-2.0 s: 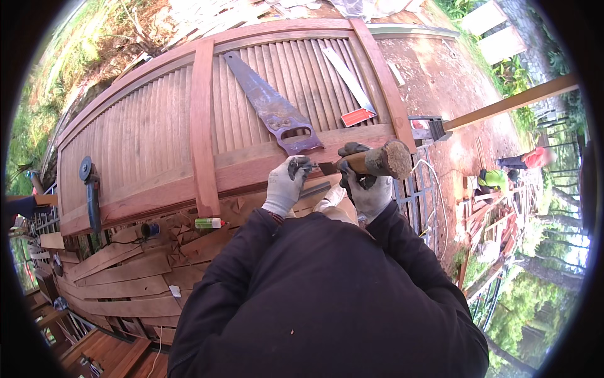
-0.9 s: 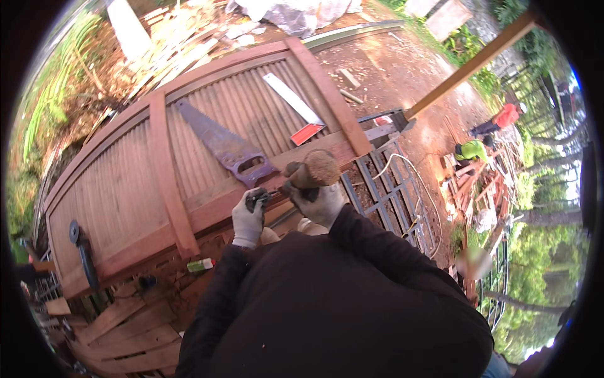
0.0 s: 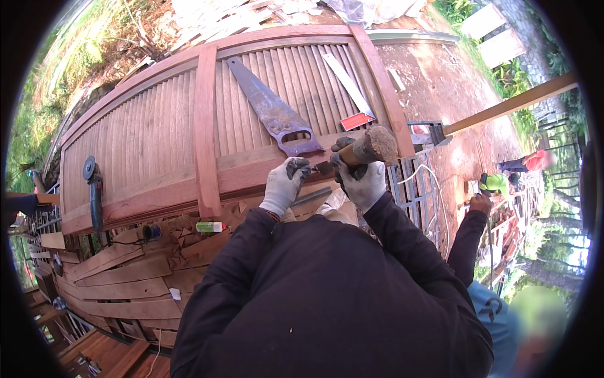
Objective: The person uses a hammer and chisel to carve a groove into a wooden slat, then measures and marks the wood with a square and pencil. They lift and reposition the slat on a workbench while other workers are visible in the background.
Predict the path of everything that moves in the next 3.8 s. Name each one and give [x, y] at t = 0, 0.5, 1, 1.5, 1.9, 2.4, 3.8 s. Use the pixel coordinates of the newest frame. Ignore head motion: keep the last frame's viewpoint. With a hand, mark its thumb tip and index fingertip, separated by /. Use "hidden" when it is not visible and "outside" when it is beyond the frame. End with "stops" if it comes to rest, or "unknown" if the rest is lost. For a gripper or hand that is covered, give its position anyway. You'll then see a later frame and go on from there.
wooden-handled chisel: [357, 153] [355, 154] [356, 157] [334, 158] [332, 156] [334, 157] [364, 163]
dark pencil: [303, 169] [302, 171] [301, 173] [294, 176] [290, 176] [291, 177] [300, 174]
left hand: [302, 171]/[306, 165] [301, 173]/[304, 166] [302, 178]/[305, 171] [293, 181]/[296, 173] [288, 181]/[293, 172] [287, 182]/[293, 172] [298, 175]/[301, 167]
right hand: [340, 164]/[339, 144] [339, 165]/[339, 146] [338, 169]/[339, 148] [323, 173]/[330, 152] [323, 173]/[334, 150] [323, 173]/[333, 152] [341, 171]/[348, 153]

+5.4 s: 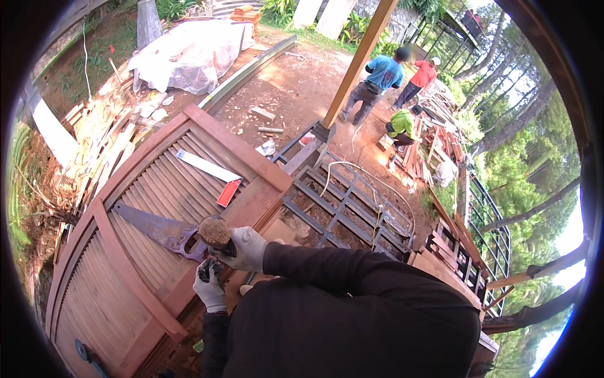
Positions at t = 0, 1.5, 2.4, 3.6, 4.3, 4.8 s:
wooden-handled chisel: [215, 236] [239, 219] [234, 226] [238, 226] [241, 226] [229, 230]
dark pencil: [209, 266] [216, 260] stops
right hand: [216, 256]/[213, 233] [230, 236]/[223, 224] [227, 242]/[221, 231] [229, 243]/[221, 227] [232, 242]/[224, 227] [225, 249]/[223, 236]

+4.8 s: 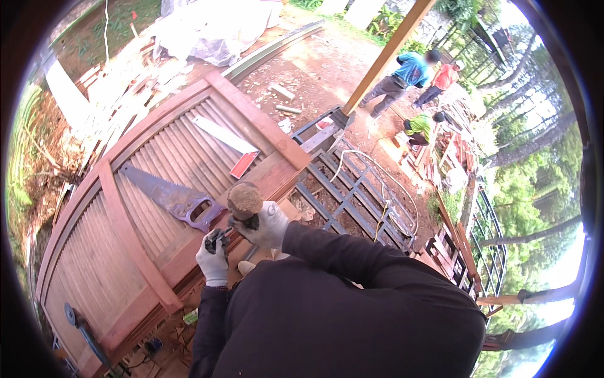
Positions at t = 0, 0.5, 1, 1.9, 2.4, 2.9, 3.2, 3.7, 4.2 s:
wooden-handled chisel: [242, 207] [242, 207] [245, 204] [246, 208] [269, 202] [260, 207] [244, 213] [241, 210] [265, 202]
right hand: [235, 226]/[235, 213] [238, 226]/[238, 207] [237, 224]/[239, 208] [237, 225]/[238, 210] [256, 217]/[253, 202] [246, 221]/[246, 207] [237, 229]/[237, 221] [236, 230]/[235, 213] [255, 216]/[249, 202]

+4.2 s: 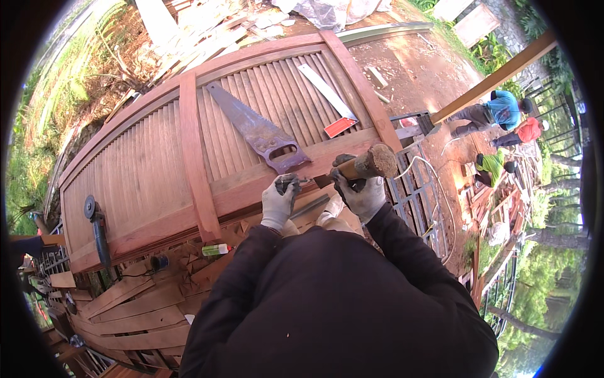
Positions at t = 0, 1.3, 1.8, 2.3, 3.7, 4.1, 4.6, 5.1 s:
wooden-handled chisel: [357, 168] [348, 165] [349, 166] [349, 167] [349, 167] [346, 170] stops
right hand: [340, 178]/[341, 161] [329, 176]/[333, 159] [328, 177]/[333, 161] [330, 177]/[333, 159] [329, 179]/[333, 161] [326, 179]/[329, 171] stops

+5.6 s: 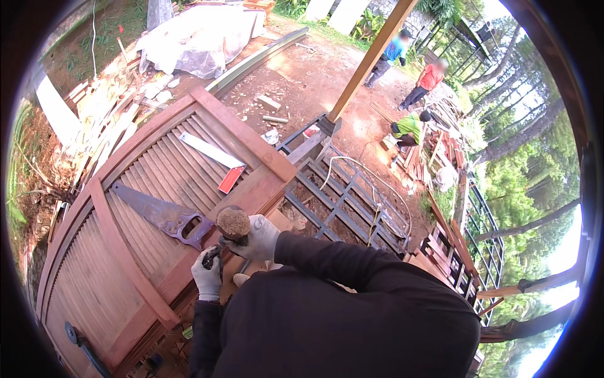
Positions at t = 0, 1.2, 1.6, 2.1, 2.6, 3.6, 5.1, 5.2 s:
wooden-handled chisel: [231, 229] [235, 223] [298, 214] [299, 216] [296, 210] [276, 223] [254, 222] [254, 222]
dark pencil: [212, 253] [208, 252] [190, 258] [190, 257] [181, 263] [207, 251] [213, 250] [213, 250]
left hand: [215, 258]/[215, 249] [210, 256]/[209, 246] [186, 263]/[188, 254] [181, 262]/[186, 255] [174, 262]/[179, 258] [204, 253]/[203, 248] [214, 249]/[213, 245] [214, 250]/[213, 245]
right hand: [226, 243]/[224, 234] [229, 238]/[228, 227] [287, 221]/[283, 206] [288, 223]/[285, 207] [290, 213]/[285, 197] [257, 240]/[255, 221] [240, 239]/[237, 219] [240, 239]/[237, 219]

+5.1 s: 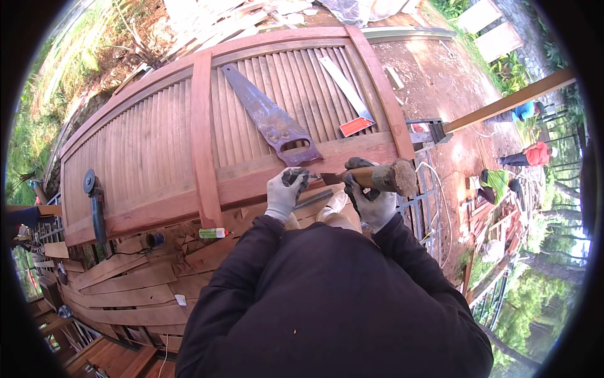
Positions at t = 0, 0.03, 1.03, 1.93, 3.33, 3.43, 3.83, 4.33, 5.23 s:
wooden-handled chisel: [369, 177] [368, 177] [364, 170] [364, 170] [357, 176] [356, 177] [361, 177] [361, 183] [361, 182]
right hand: [346, 184]/[355, 164] [345, 184]/[353, 164] [343, 178]/[349, 157] [342, 178]/[348, 160] [338, 180]/[340, 174] stops

